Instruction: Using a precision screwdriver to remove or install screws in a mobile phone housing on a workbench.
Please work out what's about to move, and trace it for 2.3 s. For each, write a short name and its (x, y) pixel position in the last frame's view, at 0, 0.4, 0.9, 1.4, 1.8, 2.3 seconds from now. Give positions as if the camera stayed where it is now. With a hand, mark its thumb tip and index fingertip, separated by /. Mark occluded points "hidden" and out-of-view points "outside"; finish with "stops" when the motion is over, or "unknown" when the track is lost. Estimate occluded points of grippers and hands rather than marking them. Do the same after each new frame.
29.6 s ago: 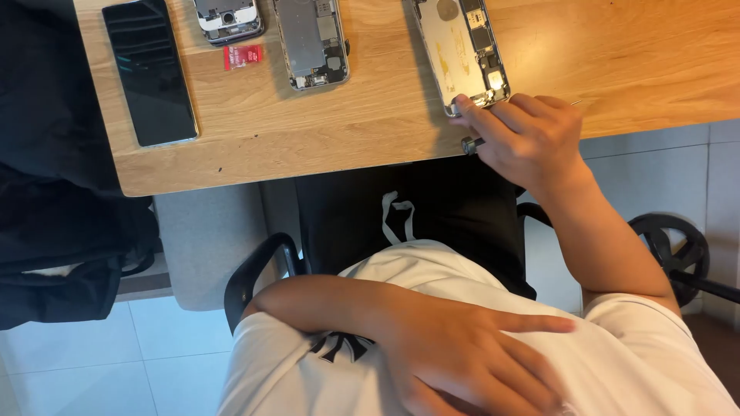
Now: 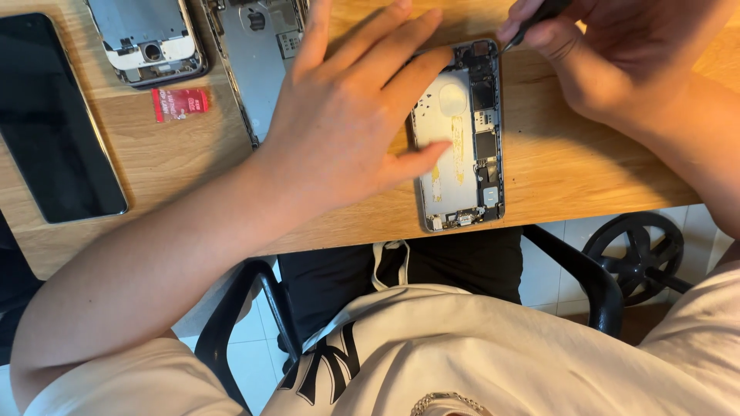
black precision screwdriver: hidden (555, 9) (565, 34) (569, 47) (555, 20) (550, 38)
left hand: (443, 140)/(443, 56) (450, 176)/(445, 40) (447, 176)/(449, 37) (449, 172)/(446, 44) (443, 174)/(442, 46) (461, 111)/(445, 96)

